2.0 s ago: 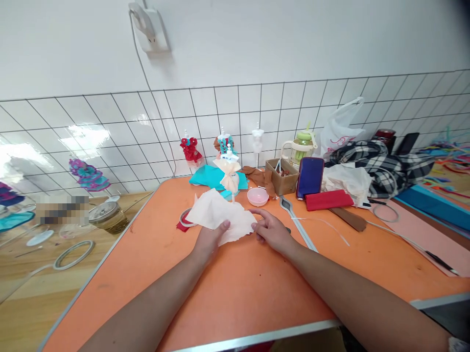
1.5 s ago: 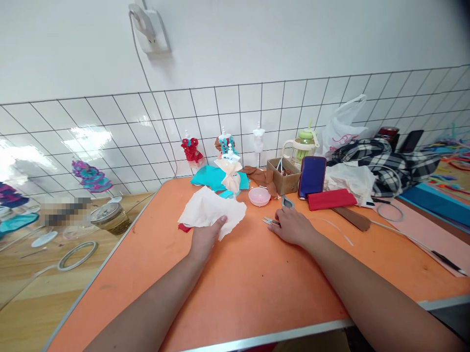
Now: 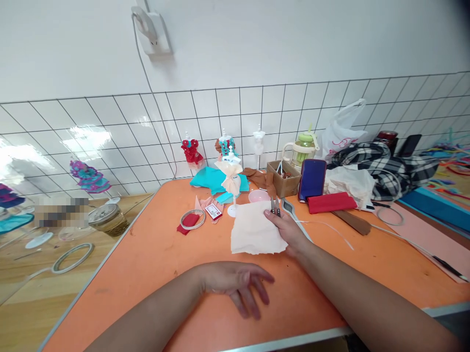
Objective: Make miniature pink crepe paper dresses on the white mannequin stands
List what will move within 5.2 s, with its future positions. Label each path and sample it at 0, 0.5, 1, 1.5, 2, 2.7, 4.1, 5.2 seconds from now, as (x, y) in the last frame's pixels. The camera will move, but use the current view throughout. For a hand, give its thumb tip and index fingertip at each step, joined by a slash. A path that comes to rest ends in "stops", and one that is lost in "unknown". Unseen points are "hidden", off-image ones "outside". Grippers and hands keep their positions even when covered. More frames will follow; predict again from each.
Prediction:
pale pink crepe paper sheet: (256, 230) (243, 232) (211, 218) (217, 218) (218, 218) (214, 220) (219, 217) (220, 220)
black thread snips: (276, 208) (262, 215) (250, 245) (245, 254) (249, 253) (251, 254) (253, 253) (255, 251)
left hand: (250, 270)/(272, 286) (250, 235)/(254, 228) (226, 220)/(219, 207) (230, 222)/(224, 212) (234, 225)/(228, 219) (234, 225)/(230, 223) (236, 228)/(232, 217) (240, 229)/(239, 231)
right hand: (264, 212)/(261, 212) (256, 218)/(252, 220) (250, 228)/(246, 241) (243, 240)/(240, 251) (246, 236)/(244, 249) (247, 235)/(245, 250) stops

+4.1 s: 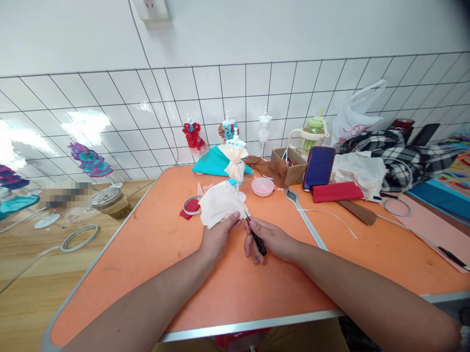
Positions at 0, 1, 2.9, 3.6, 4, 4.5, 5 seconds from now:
pale pink crepe paper sheet: (222, 202) (222, 205) (225, 206) (232, 205) (225, 204) (227, 206) (229, 207)
left hand: (239, 213)/(235, 202) (242, 214)/(242, 216) (249, 222)/(253, 227) (236, 211)/(234, 202) (242, 216)/(238, 206) (241, 214)/(239, 206) (246, 218)/(242, 209)
right hand: (250, 220)/(249, 233) (251, 218)/(249, 232) (257, 215)/(253, 231) stops

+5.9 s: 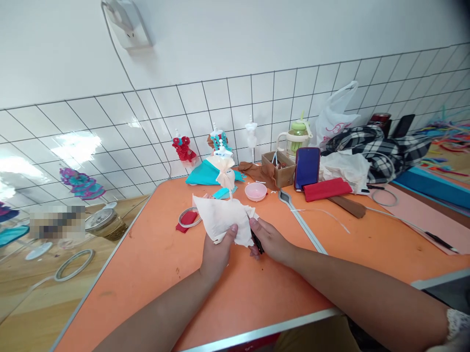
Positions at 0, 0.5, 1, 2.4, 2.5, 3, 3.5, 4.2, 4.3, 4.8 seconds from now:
pale pink crepe paper sheet: (224, 218) (223, 218) (223, 220) (228, 223) (228, 223) (231, 225) (230, 219) (234, 221) (235, 222) (248, 230)
black thread snips: (256, 238) (257, 239) (256, 239) (259, 238) (260, 238) (260, 233) (255, 211) (263, 208) (266, 208) (268, 204)
left hand: (239, 226)/(241, 220) (239, 228)/(240, 222) (243, 232)/(246, 228) (245, 236)/(245, 235) (245, 237)/(241, 228) (246, 238)/(240, 222) (222, 217)/(207, 199) (214, 218)/(224, 215) (215, 219)/(226, 219) (229, 220)/(247, 229)
right hand: (252, 218)/(250, 235) (251, 219)/(250, 237) (251, 217)/(250, 236) (254, 214)/(243, 227) (255, 213)/(243, 224) (255, 213)/(249, 228) (255, 211)/(258, 220) (259, 211)/(257, 210) (260, 208)/(260, 211) (256, 214)/(258, 204)

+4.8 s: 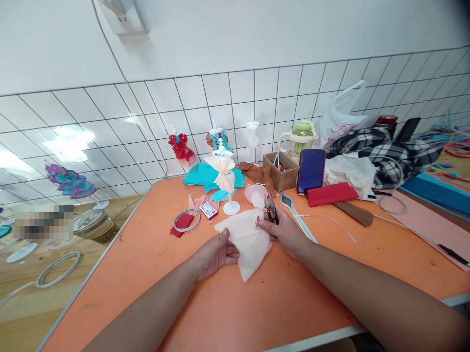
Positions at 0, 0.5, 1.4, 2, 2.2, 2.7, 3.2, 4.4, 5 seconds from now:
pale pink crepe paper sheet: (248, 240) (232, 237) (235, 244) (232, 240) (233, 238) (229, 236) (231, 239) (231, 235) (240, 249)
black thread snips: (271, 211) (266, 214) (267, 256) (264, 263) (260, 258) (262, 269) (260, 267) (254, 251) (260, 252)
left hand: (228, 229)/(247, 238) (231, 226)/(234, 217) (231, 227)/(235, 224) (229, 226)/(230, 217) (233, 228)/(233, 216) (224, 221)/(227, 211) (233, 228)/(233, 213) (232, 228)/(227, 215) (244, 240)/(242, 223)
right hand: (258, 222)/(260, 209) (258, 217)/(255, 211) (250, 233)/(246, 251) (249, 235)/(245, 256) (250, 233)/(244, 252) (247, 240)/(240, 257) (248, 239)/(246, 258) (250, 235)/(250, 252) (252, 231)/(251, 245)

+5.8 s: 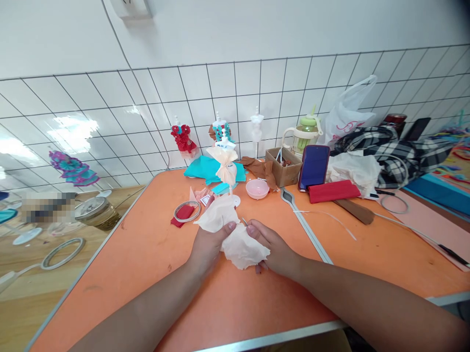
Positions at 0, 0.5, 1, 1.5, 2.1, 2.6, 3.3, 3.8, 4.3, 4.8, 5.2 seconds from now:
pale pink crepe paper sheet: (235, 237) (232, 239) (234, 243) (237, 245) (239, 245) (247, 252) (246, 263) (236, 263) (231, 262) (236, 263) (238, 266)
black thread snips: (248, 228) (249, 240) (249, 246) (250, 249) (243, 228) (258, 224) (258, 226) (247, 229) (247, 233) (244, 229) (245, 228)
left hand: (236, 224)/(229, 208) (227, 213)/(230, 216) (235, 220)/(232, 219) (237, 222)/(233, 219) (237, 222)/(231, 216) (237, 223)/(242, 220) (241, 235)/(240, 239) (236, 224)/(240, 229) stops
right hand: (248, 226)/(248, 242) (244, 232)/(247, 241) (243, 235)/(242, 244) (244, 233)/(242, 242) (241, 232)/(243, 242) (245, 229)/(247, 228) (245, 230)/(245, 226) (248, 227)/(237, 229) (247, 229)/(238, 232) (246, 232)/(239, 233) (247, 230)/(241, 234)

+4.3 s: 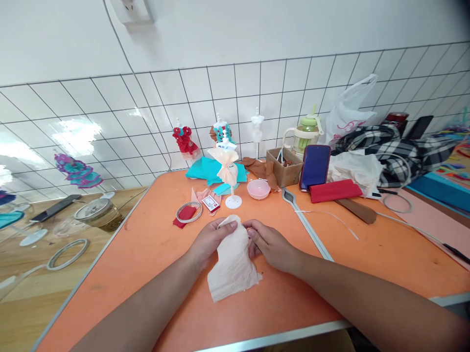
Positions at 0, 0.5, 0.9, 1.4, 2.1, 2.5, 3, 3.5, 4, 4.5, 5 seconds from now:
pale pink crepe paper sheet: (234, 262) (238, 263) (240, 266) (241, 265) (240, 265) (243, 266) (242, 268) (242, 268) (244, 270) (245, 272) (248, 275)

